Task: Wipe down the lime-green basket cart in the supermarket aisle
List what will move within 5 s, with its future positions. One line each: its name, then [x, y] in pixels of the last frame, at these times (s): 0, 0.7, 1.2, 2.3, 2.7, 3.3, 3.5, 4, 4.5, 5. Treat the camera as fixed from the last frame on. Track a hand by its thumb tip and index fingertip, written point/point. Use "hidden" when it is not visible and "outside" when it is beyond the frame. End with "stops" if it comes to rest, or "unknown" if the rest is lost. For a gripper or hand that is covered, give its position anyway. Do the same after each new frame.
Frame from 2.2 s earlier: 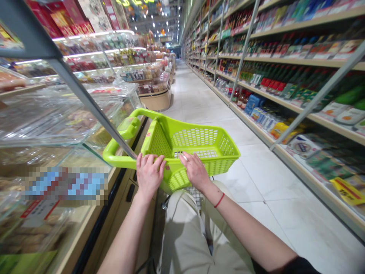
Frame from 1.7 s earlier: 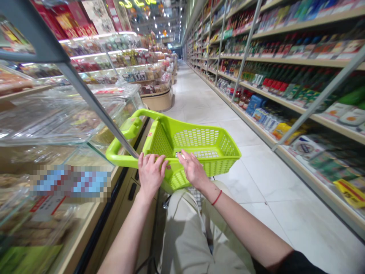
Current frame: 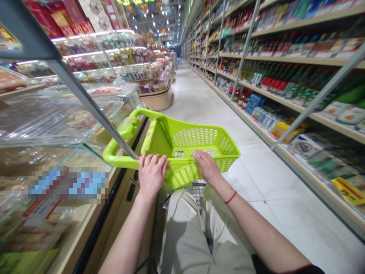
small white wipe: [196, 155] [197, 155] [189, 155] [192, 159] [200, 156] [200, 156] [198, 155] [211, 155] [200, 156] [196, 156]
right hand: [199, 161]/[192, 153] [200, 161]/[193, 153] [195, 163]/[185, 154] [195, 160]/[189, 151] [201, 162]/[196, 156] [206, 163]/[198, 154] [203, 164]/[194, 154] [216, 162]/[206, 154] [209, 164]/[197, 154] [202, 164]/[191, 154]

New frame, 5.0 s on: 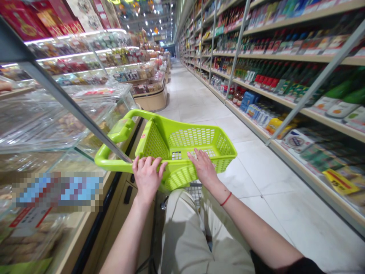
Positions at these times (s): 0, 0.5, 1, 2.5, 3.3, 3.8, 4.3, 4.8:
small white wipe: [192, 155] [196, 155] [200, 155] [197, 155] [206, 155] [205, 155] [213, 154] [221, 153]
left hand: [164, 163]/[161, 160] [165, 163]/[161, 160] [165, 163]/[161, 160] [187, 172]/[187, 158] stops
right hand: [199, 163]/[188, 154] [205, 164]/[193, 153] [208, 164]/[197, 153] [206, 164]/[194, 154] [214, 164]/[202, 153] [213, 163]/[201, 153] [219, 163]/[208, 151] [226, 162]/[216, 151]

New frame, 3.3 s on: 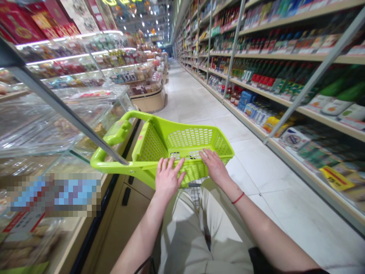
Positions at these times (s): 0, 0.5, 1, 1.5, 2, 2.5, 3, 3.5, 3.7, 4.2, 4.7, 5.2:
small white wipe: [204, 155] [202, 154] [211, 153] [218, 153] [212, 153] [214, 152] [223, 152] [220, 153] [223, 154] [219, 153] [211, 154] [212, 153]
right hand: [211, 164]/[199, 152] [210, 163]/[198, 152] [216, 162]/[205, 151] [223, 161]/[213, 151] [218, 161]/[207, 152] [219, 163]/[209, 151] [226, 160]/[217, 150] [223, 161]/[213, 150] [226, 161]/[217, 149] [223, 161]/[213, 151] [216, 162]/[206, 152] [217, 163]/[208, 151]

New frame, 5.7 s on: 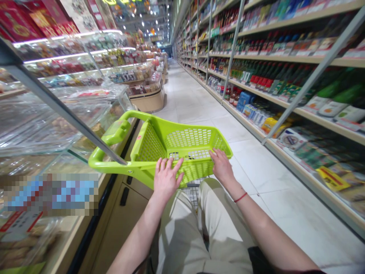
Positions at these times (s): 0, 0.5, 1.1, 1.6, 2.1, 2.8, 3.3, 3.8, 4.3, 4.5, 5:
small white wipe: [214, 155] [206, 155] [194, 157] [183, 157] [189, 158] [185, 157] [161, 160] [174, 158] [168, 158] [176, 161] [160, 164]
left hand: [182, 172]/[182, 159] [182, 172]/[182, 159] [177, 171]/[175, 157] [168, 170]/[165, 158] [167, 170]/[165, 159] [158, 169]/[153, 158] stops
right hand: [217, 163]/[209, 151] [212, 164]/[202, 153] [201, 165]/[190, 155] [186, 166]/[178, 156] [194, 166]/[184, 155] [190, 167]/[180, 156] [164, 168]/[156, 157] [176, 167]/[170, 155] [172, 167]/[164, 156] [181, 167]/[173, 156] [161, 166]/[157, 155]

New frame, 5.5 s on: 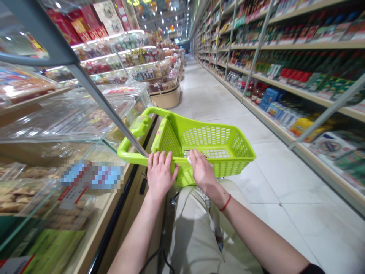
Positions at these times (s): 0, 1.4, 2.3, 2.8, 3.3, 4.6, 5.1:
small white wipe: [190, 158] [205, 156] [210, 155] [211, 156] [205, 156] [219, 156] [215, 155]
left hand: [176, 165]/[171, 152] [188, 171]/[187, 155] [189, 171]/[186, 155] [189, 171]/[186, 156] [205, 174]/[201, 156] stops
right hand: [193, 161]/[189, 151] [208, 162]/[201, 153] [215, 163]/[208, 153] [216, 163]/[207, 153] [210, 162]/[202, 153] [225, 163]/[217, 152] [221, 161]/[213, 152]

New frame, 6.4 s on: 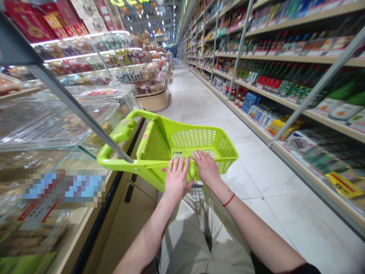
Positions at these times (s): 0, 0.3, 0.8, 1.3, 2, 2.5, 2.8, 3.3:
small white wipe: [196, 156] [215, 155] [204, 156] [226, 154] [229, 156] [225, 153] [228, 154] [223, 159]
right hand: [201, 164]/[192, 153] [220, 162]/[212, 153] [211, 164]/[200, 154] [229, 161]/[221, 151] [231, 161]/[226, 149] [228, 159]/[221, 148] [228, 160]/[226, 146] [225, 162]/[219, 154]

